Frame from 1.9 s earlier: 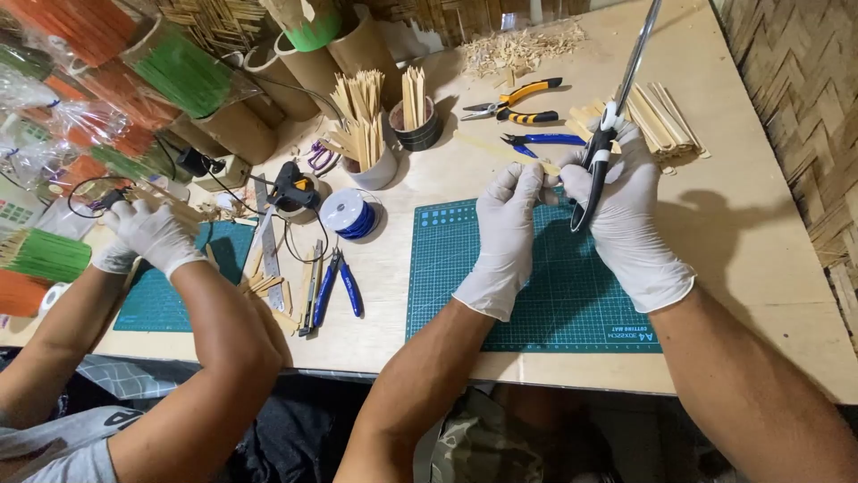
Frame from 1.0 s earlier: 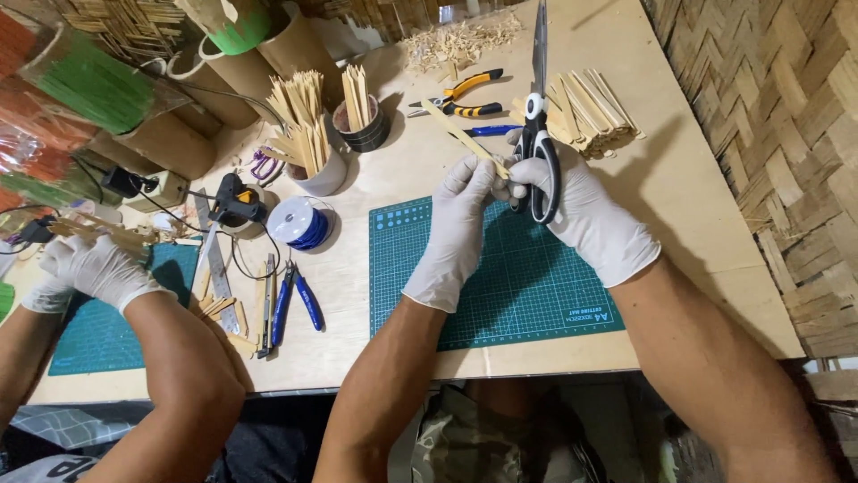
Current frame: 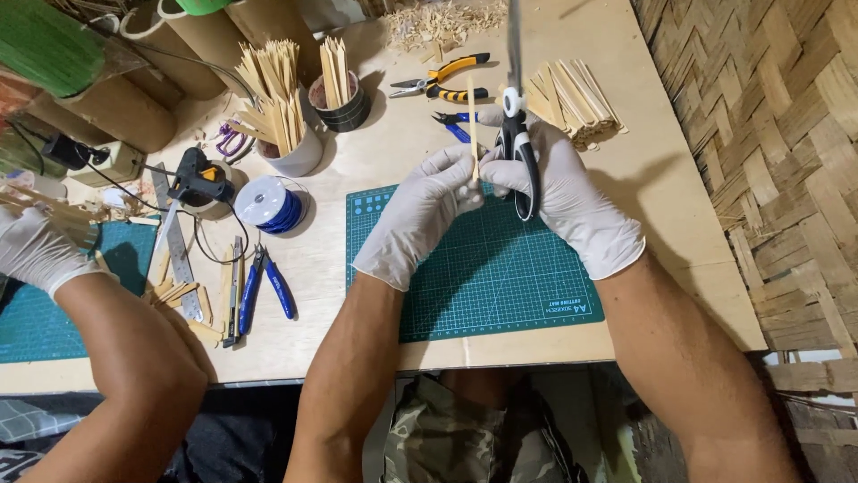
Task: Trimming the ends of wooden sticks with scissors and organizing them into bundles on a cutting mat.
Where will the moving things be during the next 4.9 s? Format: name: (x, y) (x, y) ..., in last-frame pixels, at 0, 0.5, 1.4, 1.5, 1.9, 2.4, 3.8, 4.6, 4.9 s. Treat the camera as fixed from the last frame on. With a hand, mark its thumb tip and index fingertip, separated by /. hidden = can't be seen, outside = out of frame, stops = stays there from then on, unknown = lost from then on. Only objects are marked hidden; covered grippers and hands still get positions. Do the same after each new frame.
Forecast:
black and white scissors: (515, 114) (499, 129) (483, 136) (502, 124) (537, 97) (561, 86) (555, 86) (514, 122) (525, 105)
flat wooden stick: (473, 127) (452, 106) (454, 101) (450, 112) (499, 177) hidden hidden (410, 114) (431, 119)
left hand: (475, 156)/(481, 152) (472, 141)/(472, 144) (474, 147)/(472, 145) (482, 146)/(477, 138) (492, 158)/(509, 136) (505, 174)/(511, 152) (495, 184)/(514, 176) (449, 130)/(457, 132) (470, 138)/(468, 143)
right hand: (475, 170)/(486, 141) (471, 168)/(479, 119) (469, 165)/(476, 110) (478, 158)/(497, 105) (502, 137)/(530, 99) (516, 126)/(545, 93) (506, 126)/(533, 100) (492, 159)/(512, 127) (498, 145)/(517, 107)

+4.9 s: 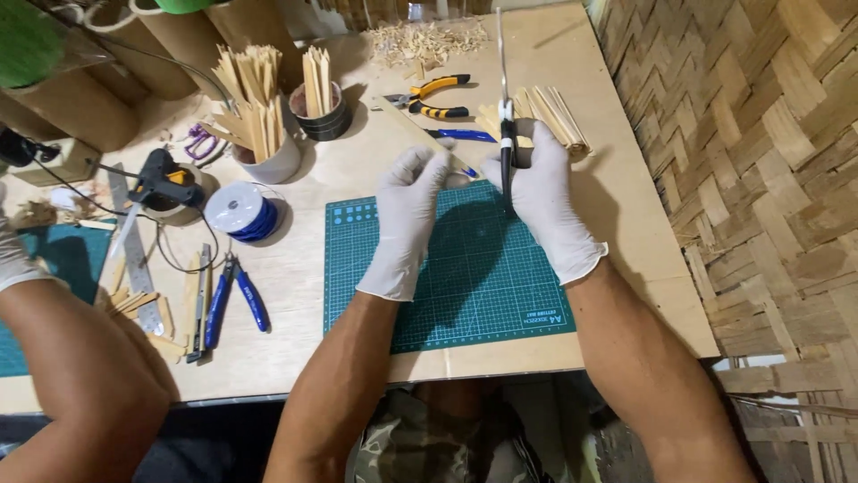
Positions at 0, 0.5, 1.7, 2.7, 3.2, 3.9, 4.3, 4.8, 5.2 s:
black and white scissors: (507, 123) (499, 145) (477, 167) (461, 191) (465, 189) stops
flat wooden stick: (418, 131) (368, 110) (389, 108) (380, 105) (383, 102) (383, 100) (388, 100) stops
left hand: (456, 152)/(454, 156) (407, 136)/(403, 136) (424, 133)/(430, 147) (419, 129)/(426, 144) (430, 129)/(433, 144) (433, 128)/(437, 143) (435, 128)/(437, 142) (435, 134)/(444, 149) (435, 134)/(443, 155)
right hand: (480, 160)/(499, 125) (481, 185)/(491, 148) (455, 205)/(463, 194) (431, 215)/(445, 209) (440, 223)/(452, 210) stops

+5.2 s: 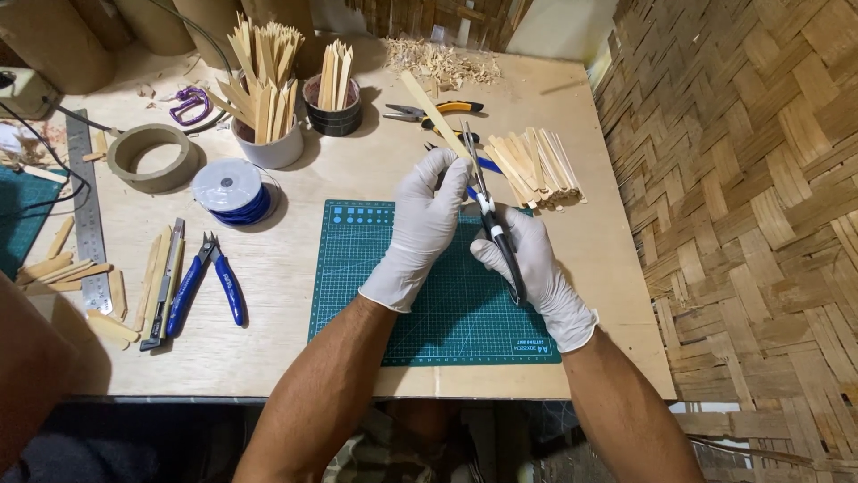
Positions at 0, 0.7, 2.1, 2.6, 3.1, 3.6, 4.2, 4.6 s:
right hand: (461, 241)/(471, 231) (459, 238)/(467, 229) (463, 240)/(470, 230) (467, 241)/(473, 223) (469, 241)/(479, 210) (467, 240)/(482, 208) (461, 240)/(475, 212) (465, 239)/(475, 209)

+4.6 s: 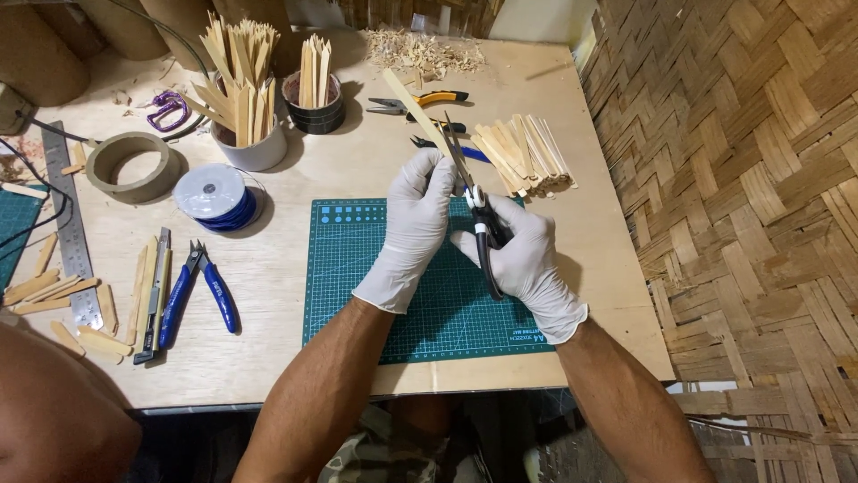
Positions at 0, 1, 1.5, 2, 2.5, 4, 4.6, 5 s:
black and white scissors: (476, 204) (476, 199) (479, 197) (478, 198) (478, 197) (548, 165) stops
flat wooden stick: (418, 114) (421, 113) (432, 127) (429, 131) (428, 128) (516, 151) (526, 146) (533, 143)
left hand: (458, 154)/(458, 181) (458, 152)/(458, 167) (469, 162)/(470, 174) (468, 161)/(468, 175) (468, 161)/(470, 173) (491, 198)/(488, 199) (498, 203)/(499, 200) (500, 202)/(499, 200)
right hand: (455, 232)/(464, 200) (455, 227)/(469, 194) (455, 227)/(470, 192) (466, 224)/(475, 192) (466, 223)/(476, 189) (497, 187)/(526, 156) stops

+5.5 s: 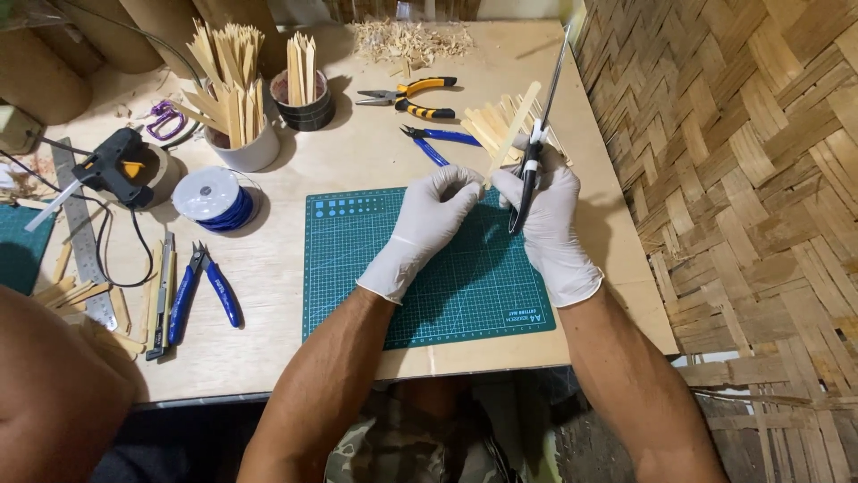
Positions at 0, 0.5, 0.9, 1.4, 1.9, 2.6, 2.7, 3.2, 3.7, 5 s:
black and white scissors: (536, 140) (517, 144) (477, 176) (449, 189) (458, 193) (456, 194) (448, 190) (417, 178) (407, 170) (405, 167)
flat wooden stick: (515, 127) (479, 115) (405, 75) (381, 82) (399, 81) (404, 91) (394, 92) (347, 94) (339, 88) (337, 80)
stacked bundle of wooden sticks: hidden hidden hidden hidden (413, 355) (413, 355) (413, 355) (413, 355) (436, 298) (573, 240)
left hand: (485, 189)/(487, 185) (466, 174)/(468, 177) (416, 138)/(418, 145) (406, 136)/(406, 142) (416, 140)/(416, 146) (429, 145)/(423, 151) (423, 141)/(416, 147) (389, 135)/(378, 137) (379, 126)/(368, 131) (382, 126)/(375, 125)
right hand: (493, 174)/(515, 142) (484, 172)/(493, 149) (459, 204)/(458, 183) (437, 231)/(457, 199) (447, 226)/(446, 201) (444, 237)/(462, 204) (440, 238)/(455, 203) (487, 254)/(480, 231) (470, 360)/(415, 269) (539, 272)/(576, 221)

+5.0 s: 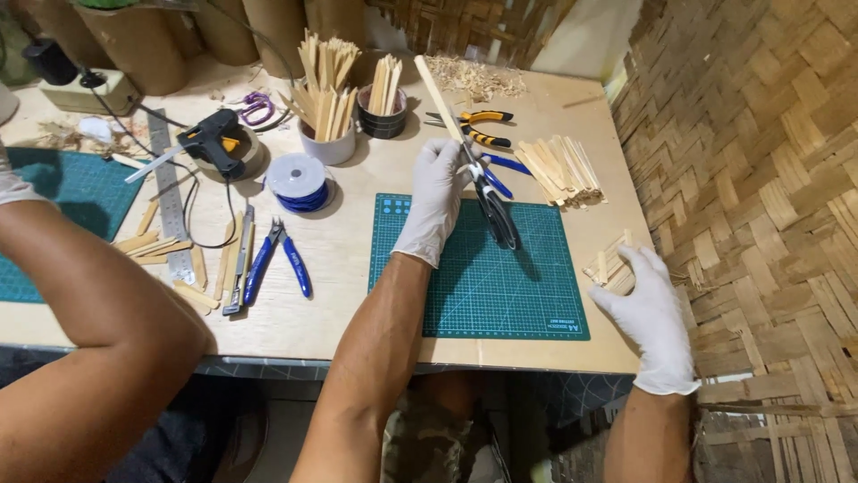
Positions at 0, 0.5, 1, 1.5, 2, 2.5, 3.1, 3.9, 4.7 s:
black and white scissors: (480, 181) (481, 180) (485, 180) (486, 184) (481, 186) (506, 180) (512, 187) stops
flat wooden stick: (438, 99) (439, 97) (444, 96) (443, 96) (442, 97) (463, 88) (488, 91) (502, 101) (499, 110)
stacked bundle of wooden sticks: (617, 266) (627, 259) (658, 259) (658, 262) (669, 267) stops
left hand: (468, 143)/(460, 142) (468, 139)/(460, 138) (472, 141)/(466, 141) (473, 140)/(465, 141) (470, 142)/(462, 142) (476, 138)/(471, 142) (489, 147)/(484, 151) (491, 154)/(489, 157) (489, 155)/(487, 158)
right hand: (585, 290)/(618, 250) (584, 260)/(659, 249) (649, 294)/(671, 246) (624, 275)/(661, 237) (497, 234)/(490, 197) (503, 234)/(498, 189) (508, 216)/(497, 191) (501, 219)/(495, 185) (492, 220)/(495, 184)

